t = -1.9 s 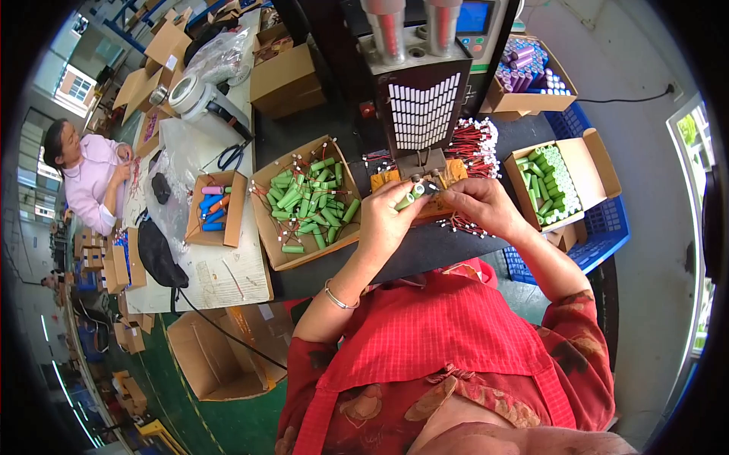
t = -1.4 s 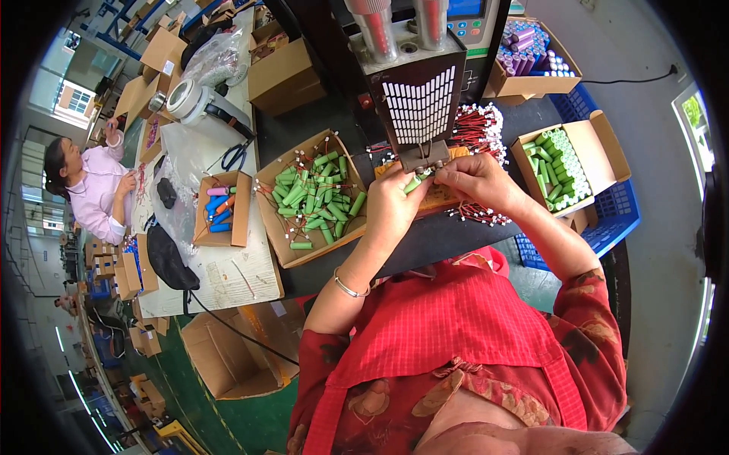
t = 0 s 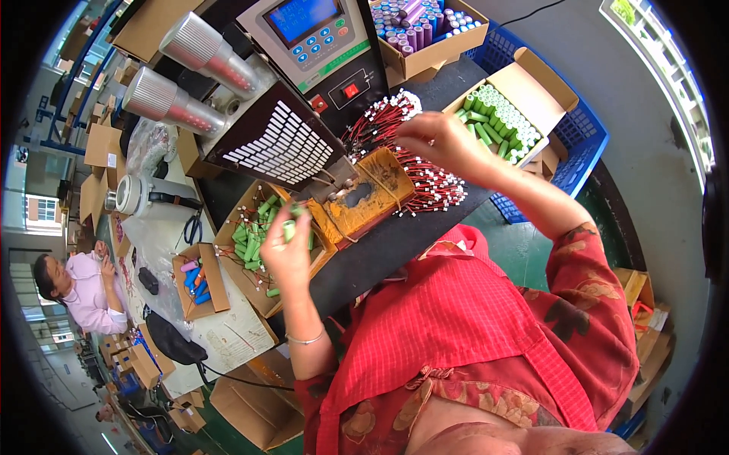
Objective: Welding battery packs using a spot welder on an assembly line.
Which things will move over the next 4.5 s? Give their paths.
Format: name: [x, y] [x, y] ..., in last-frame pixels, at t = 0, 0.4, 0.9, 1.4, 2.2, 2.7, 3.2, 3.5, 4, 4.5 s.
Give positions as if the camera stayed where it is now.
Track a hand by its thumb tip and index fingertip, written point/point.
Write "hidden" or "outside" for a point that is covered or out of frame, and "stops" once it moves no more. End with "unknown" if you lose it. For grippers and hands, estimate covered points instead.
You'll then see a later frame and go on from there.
bunch of green batteries: [290, 225] [284, 243] [358, 212] [356, 192] [352, 198] [351, 188] hidden hidden hidden hidden
bunch of green batteries: hidden hidden hidden hidden hidden hidden hidden hidden [470, 213] [455, 232]
red and black connector wire: hidden [449, 118] [424, 211] [375, 185] [379, 217] [368, 184] hidden hidden hidden hidden
left hand: [304, 214]/[290, 198] [295, 243]/[286, 225] [374, 214]/[365, 196] [363, 200]/[353, 189] [357, 216]/[348, 205] [355, 196]/[346, 187] [278, 223]/[248, 212] [284, 237]/[270, 228] [479, 203]/[485, 194] [461, 231]/[466, 215]
right hand: [402, 143]/[401, 137] [463, 130]/[466, 128] [439, 218]/[438, 211] [378, 189]/[383, 195] [394, 219]/[386, 212] [367, 186]/[376, 198] [452, 137]/[447, 126] [472, 121]/[464, 113] [477, 151]/[470, 144] [479, 134]/[476, 126]

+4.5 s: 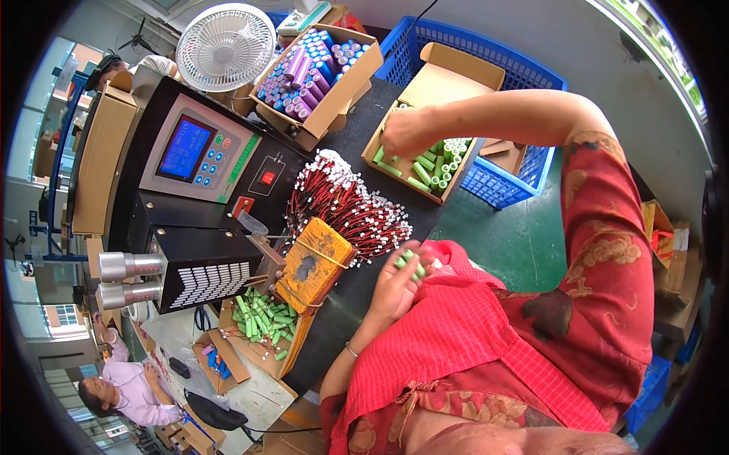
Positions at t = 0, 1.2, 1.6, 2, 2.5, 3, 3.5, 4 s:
bunch of green batteries: [410, 265] [412, 281] [401, 291] [311, 298] [308, 291] [301, 274] [300, 283] [301, 275]
red and black connector wire: hidden hidden [361, 172] [369, 284] [332, 268] [310, 255] [331, 271] [308, 261]
left hand: [415, 263]/[417, 245] [418, 281]/[420, 261] [417, 290]/[415, 282] [330, 289]/[319, 276] [322, 282]/[307, 276] [308, 268]/[296, 263] [315, 279]/[307, 270] [308, 270]/[299, 269]
right hand: [407, 157]/[402, 150] [366, 203]/[373, 191] [377, 178]/[386, 172] [388, 285]/[394, 286] [334, 267]/[341, 269] [311, 260]/[323, 263] [335, 274]/[344, 272] [309, 261]/[327, 269]

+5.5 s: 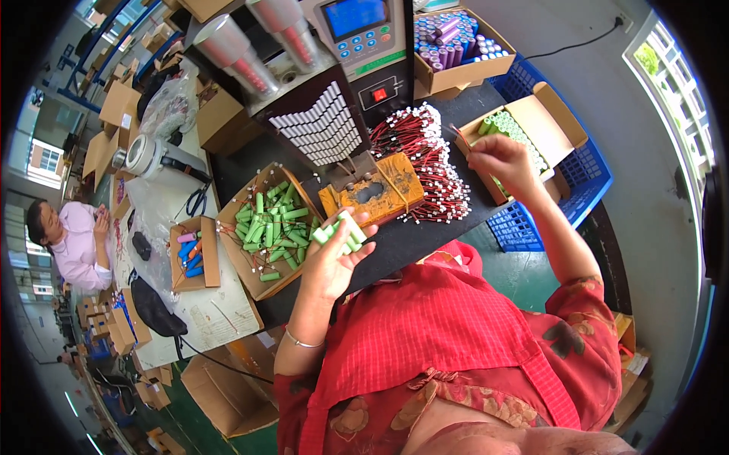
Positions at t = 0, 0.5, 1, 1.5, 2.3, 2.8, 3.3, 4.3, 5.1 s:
bunch of green batteries: [341, 232] [351, 221] [355, 201] [355, 198] [357, 199] [301, 211] [314, 228] [353, 218] [361, 196]
red and black connector wire: [461, 138] [424, 226] [382, 184] [377, 182] [382, 189] hidden hidden hidden hidden
red and black connector wire: hidden hidden hidden hidden hidden hidden [456, 157] [395, 211] [379, 181]
left hand: [343, 224]/[349, 208] [377, 218]/[369, 205] [371, 201]/[363, 191] [367, 194]/[361, 185] [369, 198]/[363, 188] [317, 209]/[307, 195] [324, 221]/[330, 208] [378, 217]/[374, 202] [374, 195]/[366, 186]
right hand: [475, 156]/[472, 154] [435, 233]/[429, 216] [389, 191]/[390, 193] [384, 191]/[384, 191] [384, 194]/[383, 192] [424, 144]/[422, 140] [471, 165]/[477, 164] [401, 205]/[400, 212] [378, 185]/[383, 195]

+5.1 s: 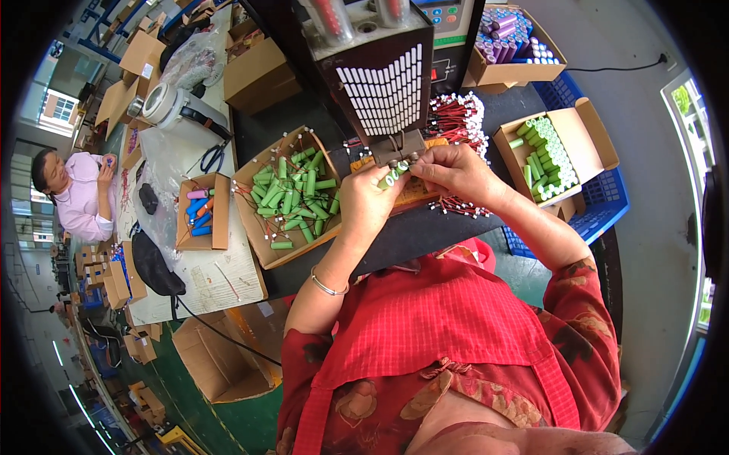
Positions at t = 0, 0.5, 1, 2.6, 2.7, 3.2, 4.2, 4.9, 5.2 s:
bunch of green batteries: [393, 174] [381, 184] [387, 176] [394, 189] [398, 191] [393, 174] [379, 187] [388, 178] [385, 178]
red and black connector wire: [416, 163] [436, 174] [414, 171] hidden hidden hidden hidden hidden hidden
red and black connector wire: hidden hidden hidden [449, 226] [433, 205] [416, 161] [428, 196] [427, 176] [422, 173]
left hand: [406, 176]/[400, 165] [399, 189]/[395, 172] [399, 178]/[395, 170] [418, 191]/[411, 171] [421, 194]/[414, 176] [408, 176]/[401, 161] [396, 186]/[392, 168] [400, 178]/[393, 168] [394, 176]/[389, 168]
right hand: [415, 167]/[417, 178] [440, 178]/[434, 179] [416, 173]/[414, 183] [466, 233]/[460, 217] [443, 218]/[436, 204] [419, 168]/[418, 178] [438, 201]/[433, 201] [434, 179]/[436, 176] [423, 180]/[425, 174]

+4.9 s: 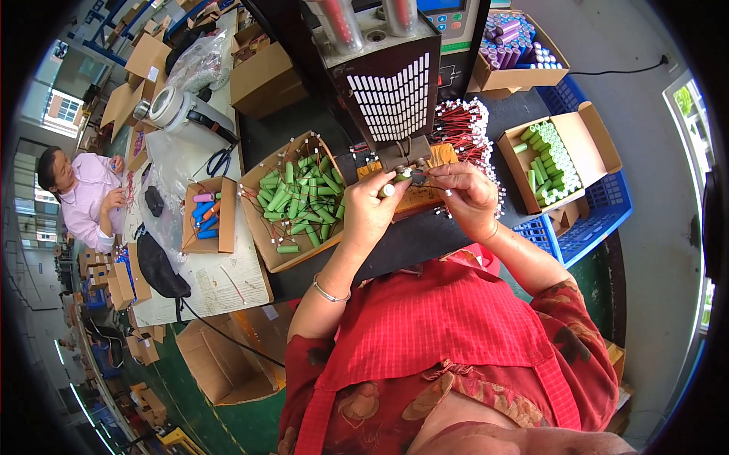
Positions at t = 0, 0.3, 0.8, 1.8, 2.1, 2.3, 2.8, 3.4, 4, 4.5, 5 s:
bunch of green batteries: [394, 183] [391, 183] [283, 195] [402, 173] [403, 173] [400, 175] [402, 177] [393, 174] hidden hidden hidden
red and black connector wire: hidden hidden hidden [431, 174] [432, 173] [432, 184] [422, 179] [412, 171] hidden hidden hidden
left hand: [406, 184]/[399, 173] [399, 182]/[395, 174] [305, 188]/[281, 169] [405, 182]/[399, 171] [407, 178]/[399, 169] [404, 185]/[398, 178] [402, 186]/[397, 175] [391, 183]/[387, 173] [328, 195]/[316, 184] [476, 205]/[482, 196] [547, 165]/[544, 151]
right hand: [439, 185]/[441, 182] [428, 186]/[430, 180] [480, 155]/[472, 149] [444, 182]/[445, 189] [442, 179]/[444, 184] [444, 194]/[446, 191] [428, 182]/[428, 188] [422, 174]/[419, 183] [521, 139]/[528, 131] [530, 119]/[536, 121] [527, 138]/[531, 134]

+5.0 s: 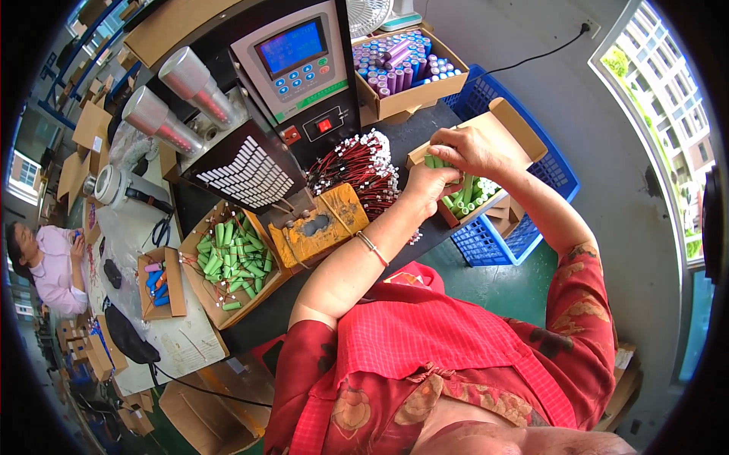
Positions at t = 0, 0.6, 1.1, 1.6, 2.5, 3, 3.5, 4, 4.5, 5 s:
bunch of green batteries: [437, 163] [409, 246] [318, 243] [307, 244] [285, 259] [307, 257] [290, 248] [308, 237] [262, 250] [239, 275]
red and black connector wire: hidden hidden [409, 235] [344, 232] [333, 225] [341, 264] [340, 235] [327, 219] hidden hidden
left hand: [461, 174]/[456, 161] [425, 251]/[426, 244] [344, 243]/[339, 225] [329, 243]/[320, 227] [302, 248]/[301, 236] [319, 258]/[320, 238] [303, 249]/[304, 231] [316, 231]/[305, 220] [277, 240]/[264, 232] [245, 266]/[243, 254]
right hand: [431, 155]/[438, 148] [389, 169]/[393, 164] [416, 240]/[419, 236] [349, 234]/[353, 236] [337, 231]/[339, 229] [354, 275]/[343, 261] [355, 237]/[350, 228] [334, 222]/[331, 215] [354, 205]/[351, 194] [400, 191]/[403, 187]

